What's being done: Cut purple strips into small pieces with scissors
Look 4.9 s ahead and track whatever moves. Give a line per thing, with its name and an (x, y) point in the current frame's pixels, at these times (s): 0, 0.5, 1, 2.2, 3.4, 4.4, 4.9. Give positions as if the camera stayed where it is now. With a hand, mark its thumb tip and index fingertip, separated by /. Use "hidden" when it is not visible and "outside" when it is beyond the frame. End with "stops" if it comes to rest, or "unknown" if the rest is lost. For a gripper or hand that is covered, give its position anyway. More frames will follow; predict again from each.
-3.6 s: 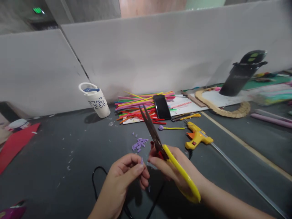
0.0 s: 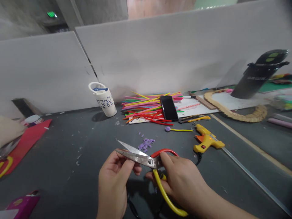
scissors with yellow and red handles: (152, 162) (152, 162) (163, 154) (172, 137) (169, 140) (165, 148) (172, 144)
left hand: (134, 157)/(132, 158) (134, 156)/(132, 156) (144, 157)/(143, 161) (137, 145)/(137, 149) (140, 149)/(143, 152) (163, 162)/(156, 161) (163, 158)/(158, 162)
right hand: (148, 173)/(160, 167) (149, 174)/(161, 169) (156, 163)/(162, 168) (165, 146)/(170, 151) (163, 149)/(169, 152) (163, 162)/(166, 164) (165, 156)/(168, 161)

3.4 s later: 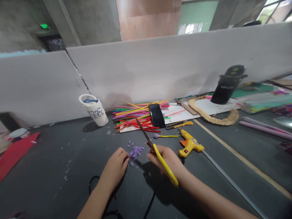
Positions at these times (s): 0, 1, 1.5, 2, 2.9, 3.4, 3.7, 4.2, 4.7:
scissors with yellow and red handles: (153, 148) (150, 156) (155, 152) (141, 168) (140, 172) (140, 172) (140, 171) (140, 171) (155, 159)
small purple strip: hidden (143, 168) (142, 164) (120, 161) (120, 164) (120, 164) (120, 163) (120, 164) (137, 170)
left hand: (129, 158)/(132, 161) (147, 169)/(141, 169) (146, 166)/(142, 170) (125, 164)/(122, 164) (122, 167)/(120, 168) (124, 166)/(121, 167) (124, 165)/(121, 165) (122, 166)/(121, 165) (139, 170)/(138, 176)
right hand: (148, 156)/(153, 160) (147, 170)/(149, 171) (149, 163)/(151, 168) (134, 191)/(145, 172) (135, 188)/(146, 174) (135, 187)/(145, 174) (135, 186)/(146, 174) (137, 184)/(148, 176) (145, 168)/(146, 171)

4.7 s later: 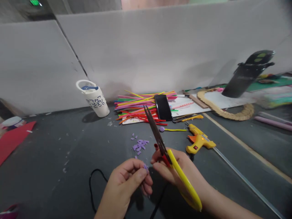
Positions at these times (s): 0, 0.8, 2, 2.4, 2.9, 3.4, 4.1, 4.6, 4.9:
scissors with yellow and red handles: (166, 155) (157, 160) (147, 168) (146, 168) (146, 167) (150, 163) (147, 166) stops
small purple strip: (146, 167) (151, 173) (125, 159) (125, 159) (125, 159) (124, 161) (127, 157) stops
left hand: (148, 168)/(147, 174) (150, 174)/(152, 177) (129, 163)/(126, 165) (128, 164)/(126, 166) (129, 163)/(127, 163) (126, 161)/(126, 161) (129, 161)/(127, 161) stops
right hand: (155, 166)/(155, 169) (154, 173)/(158, 176) (139, 190)/(153, 173) (140, 189)/(153, 173) (139, 188)/(154, 175) (142, 185)/(156, 172) (139, 190)/(153, 172) (141, 187)/(154, 172) (140, 186)/(153, 172)

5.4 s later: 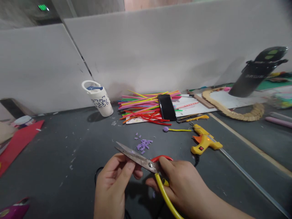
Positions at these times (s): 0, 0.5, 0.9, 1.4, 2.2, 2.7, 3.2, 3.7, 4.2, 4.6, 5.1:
scissors with yellow and red handles: (151, 165) (165, 155) (170, 152) (165, 156) (150, 163) (151, 166) stops
small purple strip: (131, 159) (154, 169) (156, 171) (156, 172) (133, 153) (131, 157) stops
left hand: (134, 161)/(133, 159) (154, 172)/(155, 177) (157, 172)/(156, 178) (158, 175)/(157, 176) (138, 162)/(137, 160) (136, 165)/(132, 163) (137, 165)/(132, 166) (137, 163)/(133, 163) (135, 163)/(134, 161) (133, 161)/(133, 160) (138, 164)/(133, 161)
right hand: (147, 179)/(161, 176) (159, 171)/(159, 171) (162, 166)/(163, 169) (162, 172)/(162, 175) (146, 191)/(156, 167) (144, 198)/(156, 169) (144, 197)/(157, 172) (144, 193)/(157, 172) (145, 190)/(161, 175) (144, 191)/(157, 170) (143, 196)/(158, 174)

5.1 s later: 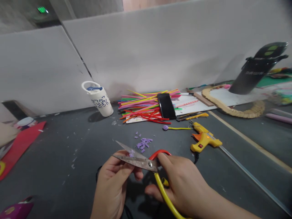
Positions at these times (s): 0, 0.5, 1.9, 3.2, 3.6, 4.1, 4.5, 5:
scissors with yellow and red handles: (151, 164) (151, 165) (155, 159) (168, 149) (165, 155) (166, 154) (150, 163) (150, 165)
small purple strip: (131, 155) (132, 153) (134, 158) (153, 169) (154, 172) (151, 167) (132, 153) (132, 154)
left hand: (137, 161)/(132, 159) (136, 160)/(134, 160) (138, 159)/(137, 161) (154, 170)/(152, 175) (154, 169)/(155, 175) (153, 169)/(151, 173) (138, 159)/(135, 159) (136, 161)/(132, 161)
right hand: (143, 192)/(157, 171) (142, 190)/(157, 173) (148, 178)/(161, 175) (155, 161)/(158, 166) (156, 168)/(159, 172) (154, 168)/(160, 169) (143, 192)/(155, 168) (142, 192)/(155, 169)

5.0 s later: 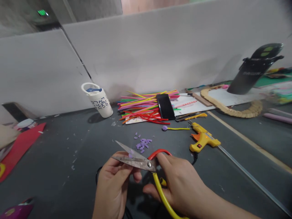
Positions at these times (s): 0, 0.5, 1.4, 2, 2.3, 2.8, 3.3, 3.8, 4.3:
scissors with yellow and red handles: (150, 165) (149, 165) (151, 161) (165, 156) (161, 156) (161, 159) (151, 160) (148, 166) (148, 165)
small purple strip: (131, 155) (131, 154) (130, 156) (152, 169) (152, 170) (154, 175) (130, 158) (129, 157) (129, 155)
left hand: (135, 161)/(131, 162) (136, 159)/(133, 160) (133, 157)/(132, 160) (148, 171)/(151, 177) (149, 172)/(152, 180) (156, 174)/(153, 176) (136, 160)/(133, 160) (131, 162)/(128, 161) (131, 161)/(128, 162)
right hand: (142, 192)/(154, 169) (141, 188)/(154, 169) (143, 181)/(156, 170) (158, 167)/(158, 170) (158, 169)/(158, 172) (156, 169)/(155, 172) (148, 180)/(155, 165) (145, 182)/(154, 170) (144, 182)/(155, 170)

